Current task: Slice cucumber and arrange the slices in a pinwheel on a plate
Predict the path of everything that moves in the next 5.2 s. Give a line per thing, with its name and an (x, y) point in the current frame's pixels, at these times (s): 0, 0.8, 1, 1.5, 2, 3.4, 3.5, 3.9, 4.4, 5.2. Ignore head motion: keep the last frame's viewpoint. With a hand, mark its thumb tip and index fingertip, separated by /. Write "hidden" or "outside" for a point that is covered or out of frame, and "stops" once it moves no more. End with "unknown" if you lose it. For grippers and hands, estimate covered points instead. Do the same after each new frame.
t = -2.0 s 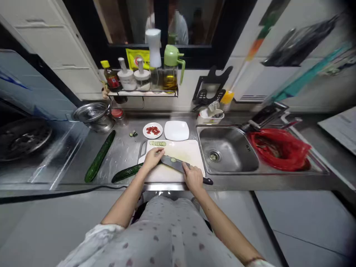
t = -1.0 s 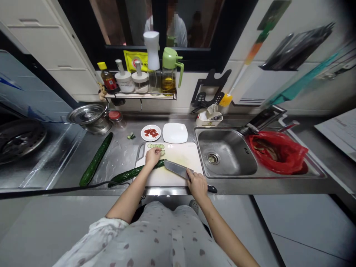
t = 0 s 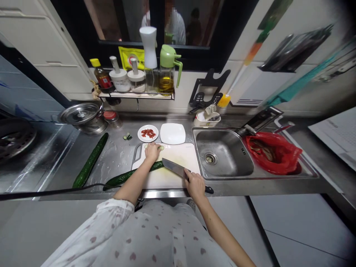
kitchen knife with black handle: (184, 172) (182, 171) (182, 171) (178, 170) (175, 173) (169, 171) (169, 171) (169, 171) (170, 179) (169, 174)
left hand: (161, 148)/(161, 147) (159, 160)/(159, 159) (161, 165)/(161, 162) stops
right hand: (187, 179)/(185, 169) (184, 174)/(183, 170) (183, 174)/(182, 170) (180, 174)/(179, 172) (175, 176)/(176, 177) (169, 172)/(169, 171) (169, 171)/(169, 171) (169, 172)/(169, 171) (171, 179)/(170, 178) (169, 174)/(168, 174)

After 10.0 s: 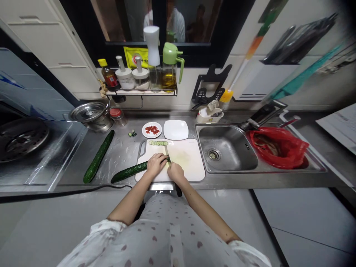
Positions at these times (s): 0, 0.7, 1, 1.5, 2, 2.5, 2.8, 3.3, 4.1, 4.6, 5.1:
kitchen knife with black handle: (170, 167) (175, 175) (180, 169) (183, 167) (184, 168) (190, 167) (189, 167) (190, 165) (188, 164) stops
cucumber with cut end: (140, 167) (140, 167) (139, 167) (139, 167) (140, 167) (140, 167) (140, 167) (140, 167) (141, 166) (137, 161) (121, 154)
thin cucumber slice: hidden hidden hidden (174, 158) (174, 159) (168, 145) (167, 143) stops
left hand: (166, 160)/(168, 156) (167, 159)/(168, 157) (166, 158)/(166, 153) (169, 154)/(169, 150) (175, 159)/(175, 157) (167, 145)/(167, 145) (166, 142)/(166, 144) (166, 141)/(166, 142) (148, 169)/(148, 160) (144, 163)/(144, 155) (130, 153)/(127, 148)
right hand: (171, 167)/(170, 166) (176, 175)/(175, 176) (183, 171)/(181, 171) (185, 171)/(184, 162) (185, 172)/(184, 162) (191, 174)/(191, 164) (191, 174)/(191, 164) (191, 171)/(191, 163) (189, 166)/(189, 163) stops

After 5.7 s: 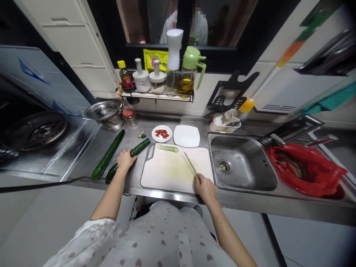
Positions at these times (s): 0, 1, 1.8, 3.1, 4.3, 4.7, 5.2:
kitchen knife with black handle: (196, 174) (196, 173) (197, 174) (189, 184) stops
thin cucumber slice: (176, 150) (176, 150) (173, 161) (170, 165) stops
left hand: (137, 155)/(133, 149) (175, 153)/(176, 148) (170, 159)/(171, 158) (166, 163)/(167, 161) (168, 166)/(167, 165) stops
right hand: (197, 176)/(197, 176) (196, 175)/(197, 177) (197, 175)/(197, 177) (192, 187)/(191, 186) stops

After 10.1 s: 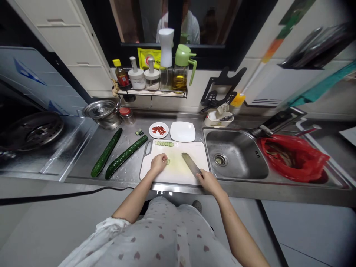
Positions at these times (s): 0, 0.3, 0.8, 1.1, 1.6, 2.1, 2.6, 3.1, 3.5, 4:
kitchen knife with black handle: (198, 173) (200, 171) (198, 171) (198, 170) (198, 169) (198, 170) (197, 169) (190, 175) (188, 175) (187, 174)
thin cucumber slice: (167, 161) (158, 151) (156, 148) stops
thin cucumber slice: (172, 145) (172, 145) (172, 145) (172, 145) (172, 145) (172, 145) (170, 156) stops
left hand: (166, 161)/(167, 160) (159, 150)/(157, 150) (154, 147)/(155, 147) (155, 146)/(155, 144) (171, 145)/(171, 142) (170, 145)/(172, 144) (167, 157)/(168, 155) stops
right hand: (198, 173)/(198, 175) (201, 172)/(202, 171) (200, 172)/(200, 171) (200, 172)/(200, 171) (200, 172)/(199, 171) (200, 172)/(199, 171) (199, 172)/(199, 171) (192, 178)/(191, 177) (191, 178)/(190, 177) (191, 179)/(188, 177)

